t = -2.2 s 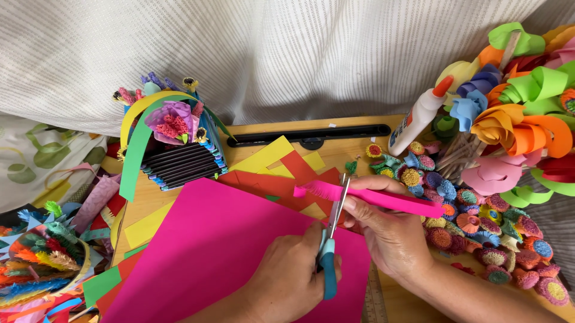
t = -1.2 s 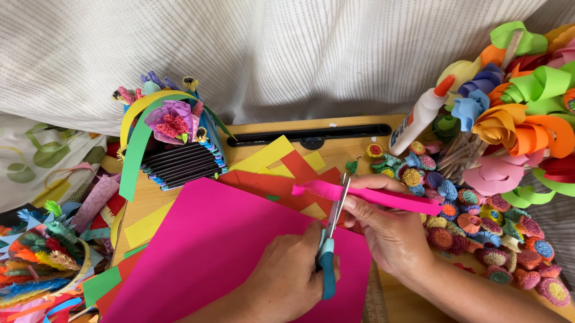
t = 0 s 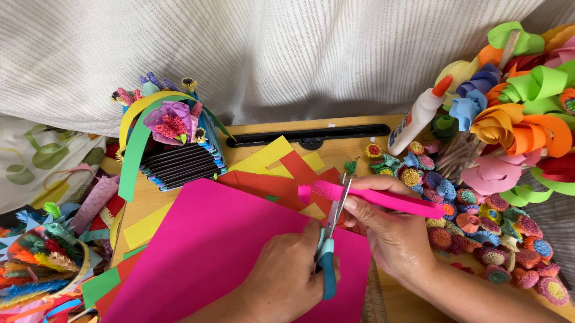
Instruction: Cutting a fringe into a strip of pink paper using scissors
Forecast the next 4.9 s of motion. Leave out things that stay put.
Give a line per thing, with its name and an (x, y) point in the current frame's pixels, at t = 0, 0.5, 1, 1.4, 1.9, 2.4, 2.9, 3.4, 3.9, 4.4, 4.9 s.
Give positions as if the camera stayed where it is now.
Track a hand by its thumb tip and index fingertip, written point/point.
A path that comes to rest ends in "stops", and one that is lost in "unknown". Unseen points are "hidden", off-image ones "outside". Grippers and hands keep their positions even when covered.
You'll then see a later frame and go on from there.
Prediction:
teal-handled scissors: (327, 237) (327, 237) (327, 236) (326, 237) (327, 238) (327, 239) (328, 240) (329, 241) (327, 240) (279, 237) (260, 177)
pink paper strip: (367, 196) (367, 196) (365, 195) (366, 195) (364, 195) (364, 197) (365, 196) (367, 198) (367, 192) (368, 188) (347, 208)
left hand: (335, 262)/(322, 247) (334, 262)/(321, 252) (335, 261)/(322, 247) (335, 261)/(323, 248) (336, 263)/(322, 254) (336, 266)/(322, 253) (340, 267)/(324, 254) (341, 268)/(326, 251) (341, 270)/(318, 258) (264, 271)/(261, 260) (297, 208)/(288, 190)
right hand: (348, 201)/(354, 189) (349, 202)/(353, 186) (349, 202)/(355, 188) (347, 202)/(352, 186) (347, 202)/(349, 190) (348, 204)/(351, 189) (348, 205)/(352, 189) (349, 206)/(353, 191) (356, 199)/(358, 185) (361, 193)/(357, 180) (346, 212)/(341, 206)

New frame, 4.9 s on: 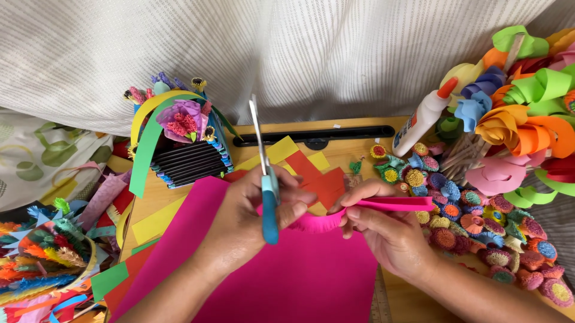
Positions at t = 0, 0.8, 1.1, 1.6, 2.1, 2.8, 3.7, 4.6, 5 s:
teal-handled scissors: (267, 175) (281, 186) (282, 186) (288, 190) (261, 174) (324, 243) (332, 236) stops
pink paper strip: (352, 207) (345, 211) (344, 210) (349, 207) (342, 200) (374, 174) (374, 195) stops
left hand: (303, 206)/(294, 189) (314, 222)/(300, 199) (313, 223)/(299, 198) (310, 222)/(300, 197) (284, 205)/(274, 177) (341, 282)/(311, 259) (356, 265)/(326, 251) stops
right hand: (351, 211)/(346, 205) (336, 222)/(339, 209) (338, 221)/(339, 209) (339, 217)/(345, 205) (348, 205)/(355, 193) (378, 179)/(380, 168) (359, 200)/(364, 188) stops

